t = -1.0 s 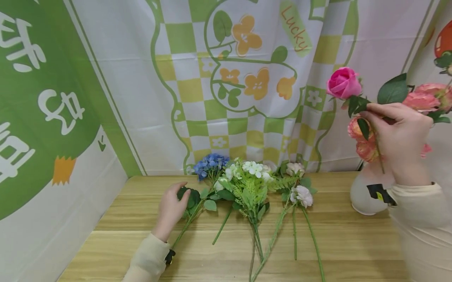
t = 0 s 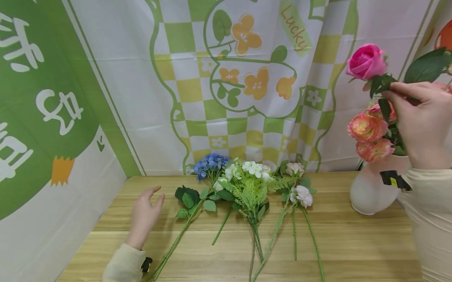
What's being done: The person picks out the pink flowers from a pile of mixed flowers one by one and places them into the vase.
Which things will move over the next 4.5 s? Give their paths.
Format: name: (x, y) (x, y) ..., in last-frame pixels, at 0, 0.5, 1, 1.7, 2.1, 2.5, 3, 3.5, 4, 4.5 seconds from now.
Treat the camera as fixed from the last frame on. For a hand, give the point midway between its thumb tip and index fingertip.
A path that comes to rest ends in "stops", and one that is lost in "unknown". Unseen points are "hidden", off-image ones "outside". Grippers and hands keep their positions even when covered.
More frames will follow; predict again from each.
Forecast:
magenta rose: (367, 62) (370, 70) (378, 75) (391, 81) (398, 86) (398, 92) (396, 96) (391, 100) (391, 100) (396, 101)
left hand: (158, 190) (150, 193) (147, 195) (143, 197) (140, 198) (137, 200) (136, 199) (135, 199) (135, 198) (143, 194)
right hand: (378, 87) (378, 94) (384, 101) (391, 109) (394, 117) (393, 123) (391, 127) (391, 131) (391, 134) (400, 136)

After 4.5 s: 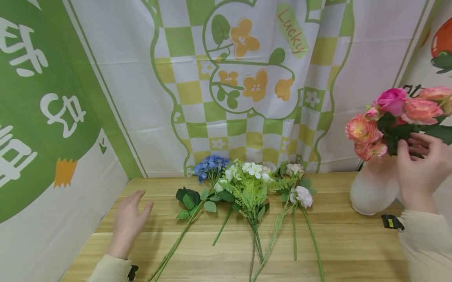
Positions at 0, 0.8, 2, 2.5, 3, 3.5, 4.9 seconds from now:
white flower bunch with green ferns: (250, 189) (250, 189) (250, 189) (248, 181) (241, 179) (226, 178) (222, 189)
left hand: (145, 195) (186, 181) (246, 185) (262, 196) (258, 198) (239, 191) (243, 204)
right hand: (397, 135) (351, 146) (304, 157) (307, 156) stops

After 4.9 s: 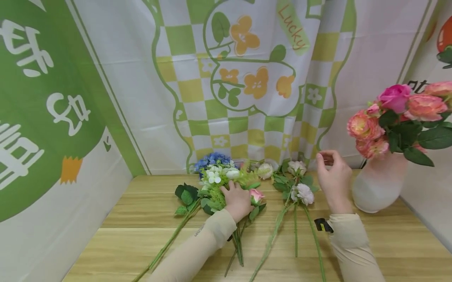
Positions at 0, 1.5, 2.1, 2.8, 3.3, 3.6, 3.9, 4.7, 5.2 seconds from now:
light pink rose: (257, 197) (248, 176) (227, 160) (210, 154) (211, 153) (216, 153) (221, 152) (232, 152) (235, 155)
white flower bunch with green ferns: (221, 186) (235, 193) stops
left hand: (244, 201) (237, 187) (223, 174) (215, 166) (218, 164) (223, 163) (227, 163) (238, 164) (241, 166)
right hand: (311, 153) (306, 155) (305, 155) (299, 156) (278, 162) (271, 163) (265, 165) (254, 171) (253, 176)

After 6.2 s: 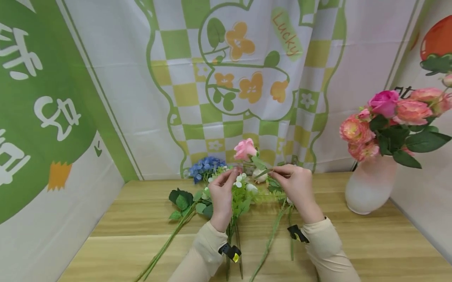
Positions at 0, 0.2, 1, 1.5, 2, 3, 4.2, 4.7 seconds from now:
light pink rose: (245, 149) (256, 143) (296, 119) (325, 100) (359, 84) (390, 58) (387, 75) (385, 81)
left hand: (230, 168) (223, 169) (195, 174) (171, 179) (157, 185) (134, 194) (124, 197) unknown
right hand: (263, 170) (270, 166) (304, 147) (331, 131) (361, 119) (387, 97) (385, 107) (382, 112)

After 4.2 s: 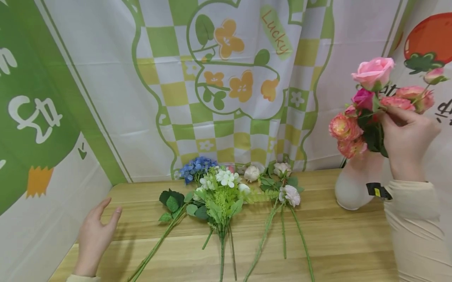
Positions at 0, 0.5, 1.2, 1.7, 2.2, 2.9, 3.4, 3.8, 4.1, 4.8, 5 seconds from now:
light pink rose: (374, 74) (372, 80) (375, 91) (375, 102) (377, 107) (375, 115) (377, 118) stops
right hand: (372, 105) (370, 110) (369, 120) (369, 130) (370, 135) (369, 144) (371, 146) (372, 146) (379, 143) (329, 149) (314, 151)

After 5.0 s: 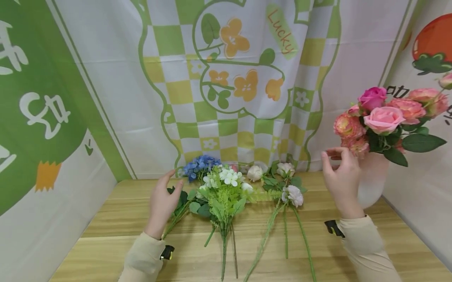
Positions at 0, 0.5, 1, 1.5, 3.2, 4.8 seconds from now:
white flower bunch with green ferns: (226, 196) (226, 196) (226, 196) (226, 196) (219, 204) (210, 197)
left hand: (175, 174) (192, 170) (210, 170) (233, 166) (225, 175) unknown
right hand: (318, 152) (301, 153) (296, 155) (301, 155) stops

